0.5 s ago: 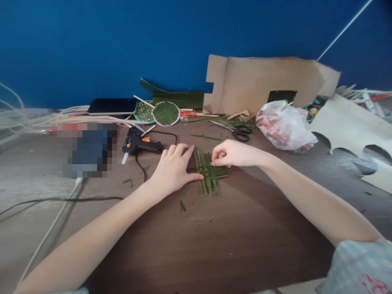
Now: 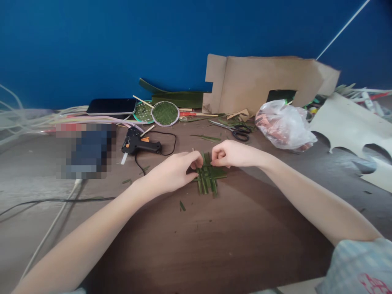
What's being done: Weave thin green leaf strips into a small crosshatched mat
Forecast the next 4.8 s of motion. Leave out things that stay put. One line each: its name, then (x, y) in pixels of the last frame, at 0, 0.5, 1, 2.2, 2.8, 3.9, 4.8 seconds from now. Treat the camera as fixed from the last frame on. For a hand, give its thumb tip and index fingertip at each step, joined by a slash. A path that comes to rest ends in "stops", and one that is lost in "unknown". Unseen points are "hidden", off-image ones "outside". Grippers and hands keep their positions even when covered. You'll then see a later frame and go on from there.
right hand: (214, 165)/(218, 166) (214, 165)/(218, 166) (212, 162)/(220, 166) (207, 155)/(202, 155) (204, 163)/(198, 153) (205, 164)/(201, 152) (206, 158)/(200, 150)

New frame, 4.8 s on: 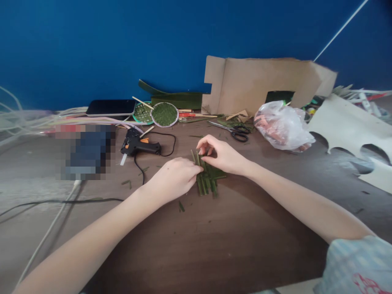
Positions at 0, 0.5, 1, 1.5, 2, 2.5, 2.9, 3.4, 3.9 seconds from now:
left hand: (193, 173)/(199, 174) (192, 172)/(200, 173) (189, 171)/(198, 170) (191, 172)/(204, 171) (192, 172)/(198, 173) (191, 171)/(202, 169) (190, 170)/(200, 158) (192, 171)/(204, 159) (194, 173)/(204, 168)
right hand: (205, 159)/(199, 151) (204, 157)/(203, 148) (206, 169)/(206, 161) (204, 147)/(197, 153) (199, 167)/(200, 160) (208, 165)/(210, 162) (208, 167)/(211, 167) (207, 168)/(211, 165) (211, 163)/(209, 160)

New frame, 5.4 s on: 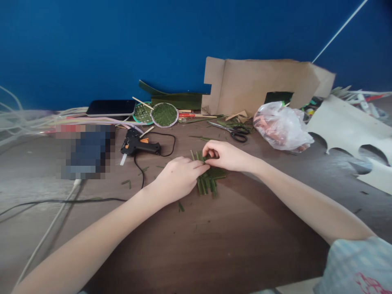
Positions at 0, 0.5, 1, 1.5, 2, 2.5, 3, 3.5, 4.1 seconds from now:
right hand: (208, 162)/(206, 158) (209, 165)/(209, 162) (208, 167)/(207, 156) (213, 164)/(214, 163) (213, 166)/(216, 164) (212, 161)/(209, 158) (214, 155)/(207, 154) (213, 162)/(219, 165) (213, 154)/(210, 152)

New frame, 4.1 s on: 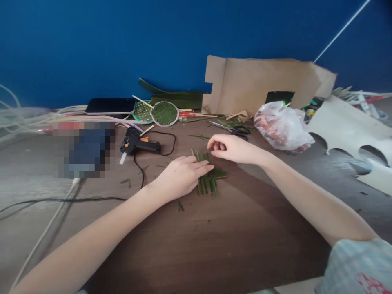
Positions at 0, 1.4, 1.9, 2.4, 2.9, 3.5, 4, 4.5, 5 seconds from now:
woven green leaf mat: (207, 175) (206, 175) (207, 175) (207, 174) (206, 174) (206, 174) (204, 172) (200, 162) (200, 162)
left hand: (198, 174)/(211, 168) (195, 174)/(210, 171) (198, 174)/(214, 169) (195, 172)/(211, 163) (194, 172)/(207, 164) (193, 172)/(210, 158) (198, 179)/(199, 160) (193, 166)/(189, 157) (193, 167)/(191, 158)
right hand: (213, 153)/(210, 151) (216, 160)/(219, 160) (209, 158)/(214, 156) (209, 157)/(212, 155) (218, 166)/(220, 165) (210, 157)/(211, 156) (212, 174)/(213, 165) (207, 166)/(208, 157) (205, 168)/(207, 158)

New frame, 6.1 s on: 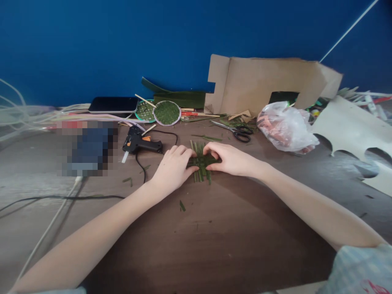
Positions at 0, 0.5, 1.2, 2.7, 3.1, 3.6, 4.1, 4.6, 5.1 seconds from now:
left hand: (195, 167)/(193, 159) (195, 167)/(193, 159) (190, 156)/(193, 156) (190, 163)/(188, 159) stops

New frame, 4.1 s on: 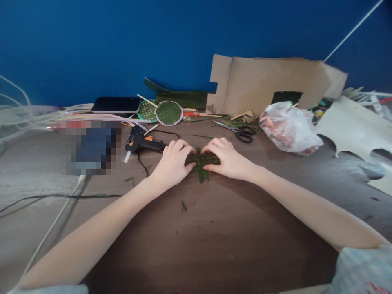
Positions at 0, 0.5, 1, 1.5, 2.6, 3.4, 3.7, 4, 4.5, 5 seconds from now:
right hand: (204, 167)/(203, 156) (204, 167)/(202, 158) (205, 166)/(202, 157) (205, 167)/(204, 156) (204, 168)/(204, 159) (204, 167)/(202, 158) (204, 167)/(202, 158) (204, 167)/(201, 158) (210, 157)/(207, 156) (209, 158)/(207, 157)

